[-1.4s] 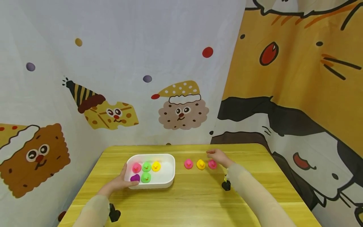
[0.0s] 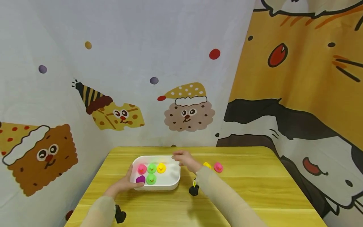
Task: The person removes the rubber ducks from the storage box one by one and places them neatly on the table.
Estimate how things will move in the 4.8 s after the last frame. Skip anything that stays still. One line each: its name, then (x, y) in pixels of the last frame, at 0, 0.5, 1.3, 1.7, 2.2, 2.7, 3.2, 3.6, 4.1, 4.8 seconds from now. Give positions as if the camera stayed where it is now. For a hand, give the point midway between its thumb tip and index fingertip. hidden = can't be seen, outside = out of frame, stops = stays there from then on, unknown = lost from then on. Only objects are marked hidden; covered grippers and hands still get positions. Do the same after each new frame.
yellow rubber duck: (161, 168) (161, 168) (161, 168) (160, 168) (160, 168) (160, 169) (160, 166) (162, 164) (165, 161) (178, 155)
right hand: (173, 156) (167, 158) (161, 165) (161, 167) (161, 168) (161, 169) (161, 166) (162, 163) (166, 160) (179, 155)

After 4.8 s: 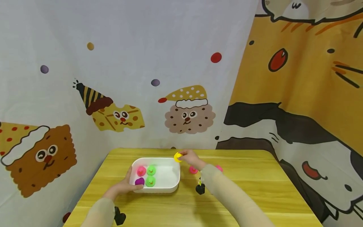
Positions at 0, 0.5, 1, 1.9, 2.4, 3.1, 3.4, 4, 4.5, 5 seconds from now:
yellow rubber duck: (178, 158) (190, 156) (203, 155) (224, 159) (228, 164) (231, 168) stops
right hand: (179, 157) (191, 155) (205, 155) (226, 159) (230, 164) (233, 167) (232, 168) (233, 169) (227, 162) (210, 159)

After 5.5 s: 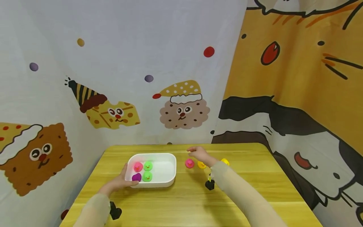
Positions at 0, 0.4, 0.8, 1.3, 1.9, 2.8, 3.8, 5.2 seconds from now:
green rubber duck: (147, 177) (147, 177) (147, 177) (147, 177) (147, 177) (147, 177) (150, 173) (168, 161)
right hand: (188, 154) (173, 156) (162, 159) (153, 167) (148, 175) (146, 178) (150, 173) (167, 161)

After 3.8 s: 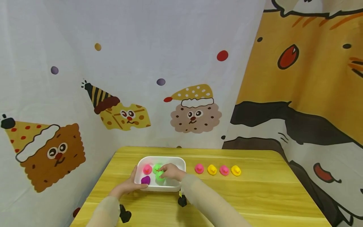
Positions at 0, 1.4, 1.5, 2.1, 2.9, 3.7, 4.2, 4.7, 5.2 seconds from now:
green rubber duck: (159, 177) (177, 165) (179, 165) (189, 165) (199, 175) (201, 182) stops
right hand: (159, 176) (176, 165) (178, 164) (189, 164) (200, 175) (200, 181) (200, 182) (200, 183) (194, 171)

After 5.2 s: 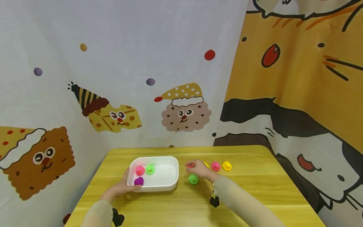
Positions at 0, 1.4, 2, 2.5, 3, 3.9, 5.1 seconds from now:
right hand: (186, 169) (143, 174) (138, 181) (136, 184) (141, 185) stops

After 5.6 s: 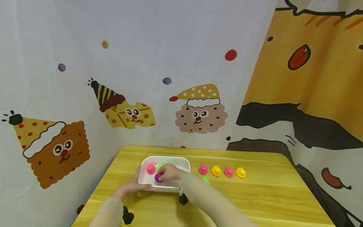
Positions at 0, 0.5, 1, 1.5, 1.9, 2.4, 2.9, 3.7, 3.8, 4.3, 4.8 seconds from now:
purple rubber duck: (159, 177) (164, 173) (169, 172) (173, 172) (178, 170) (188, 170) (196, 172) (209, 174) (210, 174) (215, 179) (217, 183)
right hand: (159, 179) (164, 175) (170, 173) (173, 173) (178, 170) (187, 170) (195, 171) (209, 174) (210, 174) (215, 179) (218, 182)

